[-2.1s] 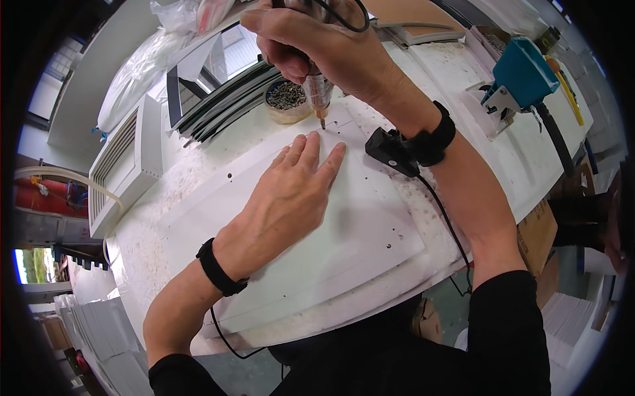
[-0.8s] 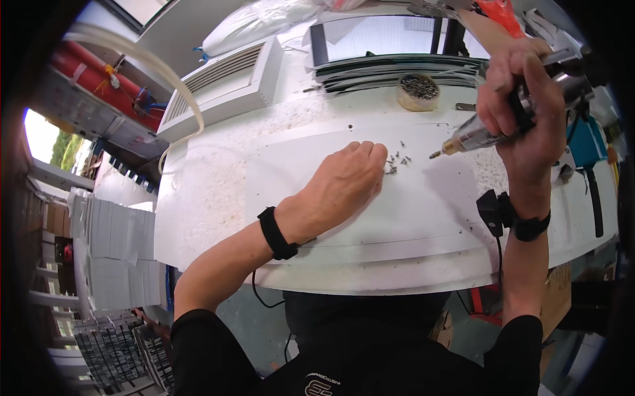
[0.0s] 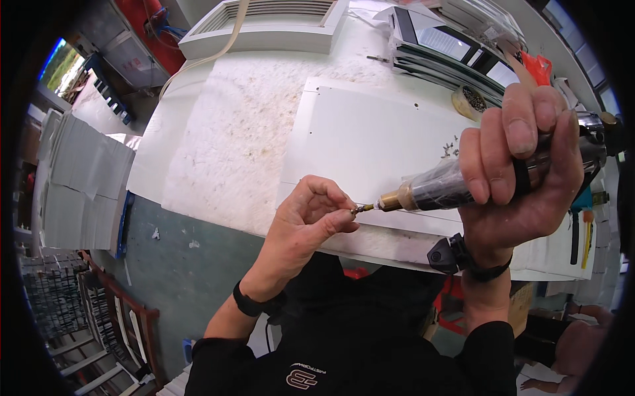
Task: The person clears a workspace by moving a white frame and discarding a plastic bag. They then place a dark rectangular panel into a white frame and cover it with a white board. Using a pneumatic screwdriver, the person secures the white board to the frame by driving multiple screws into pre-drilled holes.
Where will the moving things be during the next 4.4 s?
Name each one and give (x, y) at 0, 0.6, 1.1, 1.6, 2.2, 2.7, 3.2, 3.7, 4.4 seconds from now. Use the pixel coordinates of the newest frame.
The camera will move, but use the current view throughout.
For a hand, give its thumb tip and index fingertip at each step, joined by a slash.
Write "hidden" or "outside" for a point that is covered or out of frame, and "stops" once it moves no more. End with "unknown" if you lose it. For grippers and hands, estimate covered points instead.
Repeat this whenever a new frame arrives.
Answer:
pneumatic screwdriver: (501, 170) (371, 116) (355, 120) (347, 124) (329, 123) (323, 120) (276, 123) (274, 130) (548, 134)
small metal screw: (354, 211) (322, 178) (326, 188) (317, 192) (317, 198) (315, 197) (313, 195) (311, 194) (322, 203)
left hand: (349, 212)/(339, 199) (304, 188)/(305, 174) (298, 195)/(304, 182) (310, 159)/(326, 134) (327, 131)/(333, 100) (325, 128)/(330, 97) (325, 131)/(331, 99) (327, 133)/(332, 99) (373, 145)/(382, 124)
right hand: (573, 119)/(543, 125) outside/(352, 57) (329, 50)/(317, 80) (337, 81)/(333, 95) (337, 94)/(360, 108) (337, 86)/(354, 100) (259, 92)/(302, 108) (259, 110)/(285, 116) (557, 89)/(538, 99)

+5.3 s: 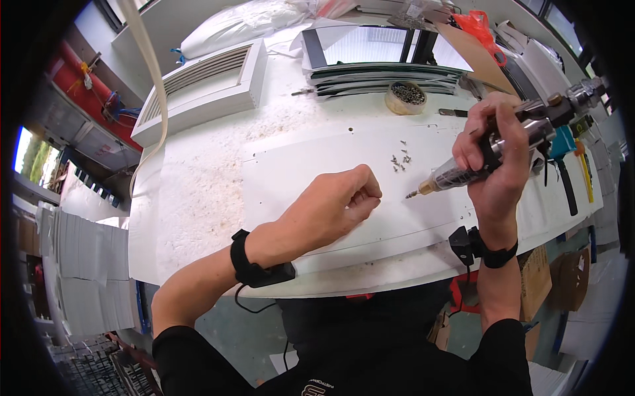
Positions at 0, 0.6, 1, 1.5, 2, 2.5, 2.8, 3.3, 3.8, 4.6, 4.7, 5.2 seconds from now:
pneumatic screwdriver: (501, 148) (409, 123) (382, 125) (259, 92) (233, 90) (235, 92) (228, 94) (216, 103) (437, 64) (487, 131) (478, 136) (382, 131)
small metal screw: hidden (335, 204) (332, 206) (310, 178) (286, 147) (264, 151) stops
small metal screw: hidden hidden hidden hidden hidden hidden hidden hidden hidden hidden (364, 202) (321, 210)
left hand: (371, 202)/(368, 195) (309, 209)/(306, 197) (302, 210)/(301, 200) (278, 185)/(277, 175) (257, 160)/(260, 146) (257, 174)/(259, 152) (262, 185)/(261, 156) (256, 185)/(264, 159) (320, 181)/(320, 170) (376, 195)/(369, 186) (358, 205)/(350, 198) (298, 219)/(292, 210)
right hand: (509, 100)/(483, 112) (442, 25)/(396, 52) (407, 23)/(365, 54) outside/(232, 47) (191, 46)/(205, 77) (195, 52)/(210, 83) (189, 61)/(207, 92) (173, 106)/(198, 115) outside/(416, 24) (537, 84)/(502, 85) (539, 77)/(500, 82) (436, 16)/(382, 54)

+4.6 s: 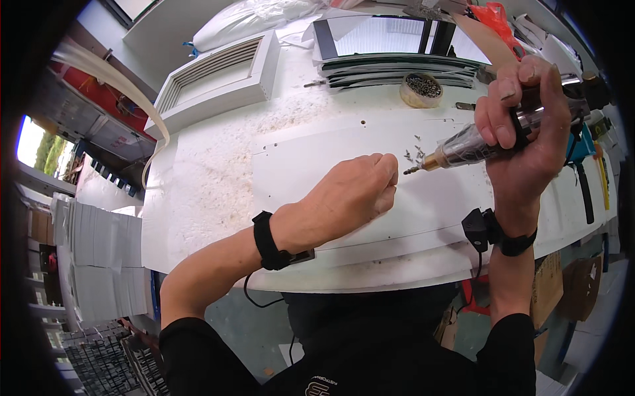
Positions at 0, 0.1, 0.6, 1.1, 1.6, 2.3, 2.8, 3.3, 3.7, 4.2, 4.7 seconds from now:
pneumatic screwdriver: (506, 129) (496, 134) (383, 128) (237, 128) (221, 101) (213, 109) (219, 103) (494, 83) (519, 104) (502, 127) (397, 140)
small metal screw: hidden (379, 196) (336, 203) (313, 177) (293, 144) (272, 153) (270, 150) (266, 155) stops
small metal screw: hidden hidden hidden hidden hidden hidden hidden hidden hidden (357, 190) (332, 210)
left hand: (388, 191)/(381, 181) (369, 200)/(361, 194) (305, 214)/(300, 205) (278, 194)/(274, 183) (257, 168)/(263, 150) (267, 201)/(274, 185) (266, 203)/(272, 186) (382, 159)/(381, 152) (400, 155)/(403, 150) (358, 193)/(354, 189) (310, 221)/(305, 208)
right hand: (561, 80)/(523, 78) (563, 72)/(520, 74) outside/(378, 38) (195, 2)/(201, 76) (175, 66)/(197, 98) (165, 87)/(195, 111) (167, 86)/(193, 104) outside/(475, 41) (532, 41)/(504, 69) (551, 59)/(513, 64) (410, 3)/(380, 50)

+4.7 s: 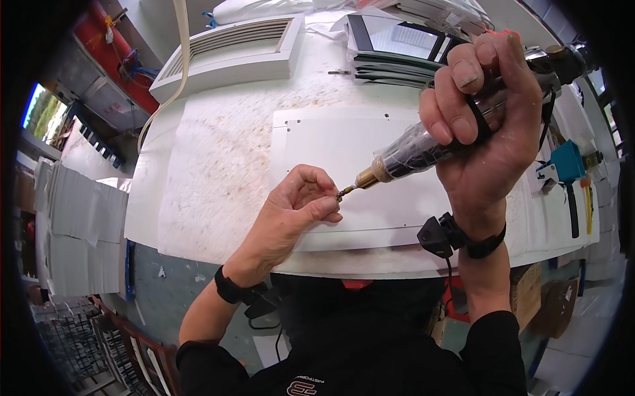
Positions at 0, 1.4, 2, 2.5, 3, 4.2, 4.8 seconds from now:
pneumatic screwdriver: (466, 124) (283, 95) (265, 102) (259, 109) (333, 87) (537, 163) (469, 169)
small metal screw: (338, 197) (302, 166) (286, 169) (285, 171) (289, 167) stops
small metal screw: hidden hidden hidden hidden hidden (369, 188) (336, 220)
left hand: (335, 199)/(328, 186) (280, 171)/(283, 160) (275, 179)/(280, 167) (282, 215)/(292, 202) (285, 209)/(290, 199) (384, 191)/(380, 185) (331, 231)/(323, 218)
right hand: (498, 35)/(470, 57) outside/(244, 63) (214, 46)/(235, 90) (202, 75)/(225, 106) outside/(280, 43) (576, 128)/(547, 128) (520, 78)/(483, 98)

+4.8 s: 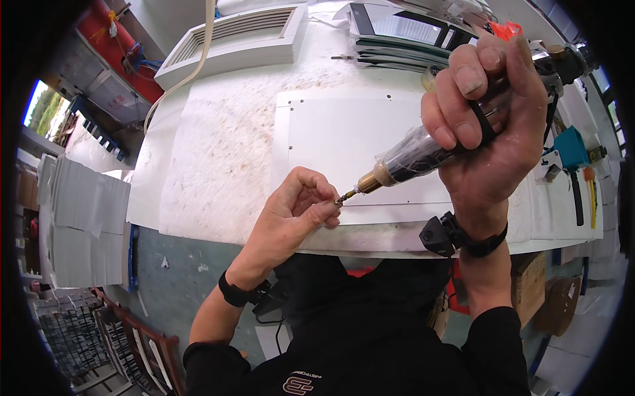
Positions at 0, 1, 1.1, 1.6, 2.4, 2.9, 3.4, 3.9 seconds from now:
pneumatic screwdriver: (468, 124) (274, 115) (270, 118) (258, 129) (251, 121) (546, 104) (552, 133) (551, 138)
small metal screw: (338, 203) (300, 185) (301, 190) (285, 196) (289, 176) stops
left hand: (333, 205)/(324, 192) (280, 194)/(280, 182) (278, 198)/(278, 186) (283, 216)/(285, 204) (296, 225)/(301, 209) (320, 186)/(324, 172) (421, 133)/(421, 126) (424, 130)/(424, 124)
right hand: (509, 37)/(475, 54) (194, 47)/(220, 94) (192, 51)/(220, 98) (175, 97)/(209, 129) (148, 118)/(199, 138) (578, 52)/(549, 69) (570, 105)/(546, 108) (581, 104)/(554, 113)

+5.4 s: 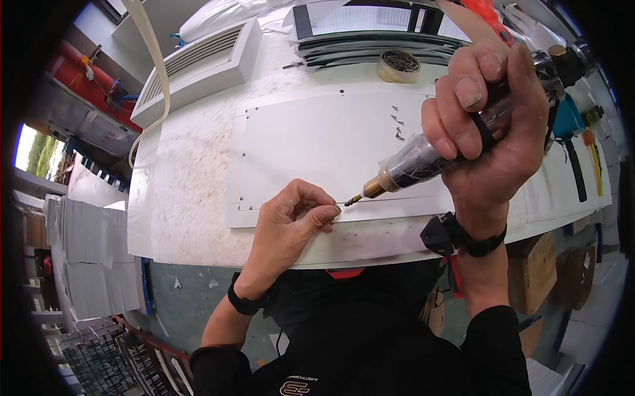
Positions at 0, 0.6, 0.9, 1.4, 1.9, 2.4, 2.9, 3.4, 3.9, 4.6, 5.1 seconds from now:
pneumatic screwdriver: (476, 127) (457, 129) (457, 130) (457, 127) (409, 128) (394, 130) (372, 134) (375, 130) (510, 86) (517, 93) (454, 38)
small metal screw: (338, 204) (341, 210) (345, 207) (349, 201) (360, 195) (361, 197) (353, 200) stops
left hand: (331, 206)/(326, 203) (331, 212)/(324, 197) (334, 210)/(327, 194) (337, 204)/(328, 187) (346, 202)/(347, 187) (349, 211)/(350, 187) (345, 223)/(344, 198) (342, 222)/(346, 200) (384, 146)/(388, 137) (385, 142)/(391, 135) (354, 133)/(351, 134)
right hand: (510, 40)/(468, 63) (494, 42)/(452, 70) (514, 50)/(469, 75) (530, 44)/(483, 77) (388, 48)/(382, 98) (362, 67)/(366, 108) (292, 112)/(330, 132) (289, 155)/(312, 158) (523, 35)/(495, 64) (542, 54)/(514, 62) outside

